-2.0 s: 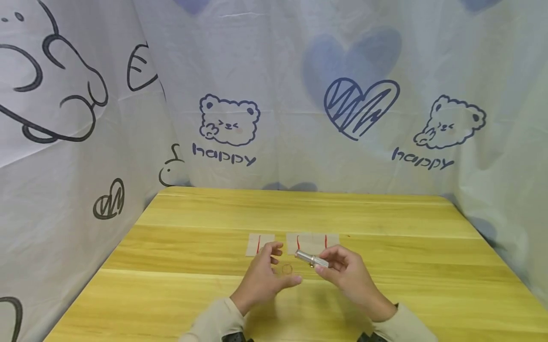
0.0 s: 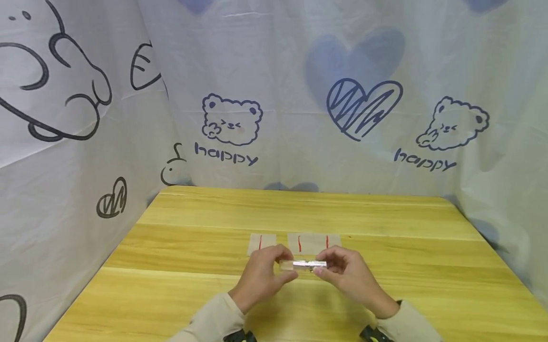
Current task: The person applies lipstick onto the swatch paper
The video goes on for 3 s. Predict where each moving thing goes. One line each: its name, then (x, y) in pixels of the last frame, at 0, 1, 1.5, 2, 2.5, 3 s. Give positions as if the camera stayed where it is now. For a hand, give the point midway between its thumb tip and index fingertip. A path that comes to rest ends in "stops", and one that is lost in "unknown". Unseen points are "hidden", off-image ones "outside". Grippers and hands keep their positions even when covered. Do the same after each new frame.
silver and gold lipstick tube: (310, 264) (309, 270) (312, 269) (323, 253) (346, 244) (354, 245)
clear lipstick cap: (287, 265) (294, 268) (302, 266) (323, 244) (346, 235) (355, 236)
left hand: (293, 263) (298, 265) (301, 262) (291, 248) (262, 256) (260, 263)
right hand: (310, 261) (310, 263) (306, 266) (314, 255) (335, 237) (344, 244)

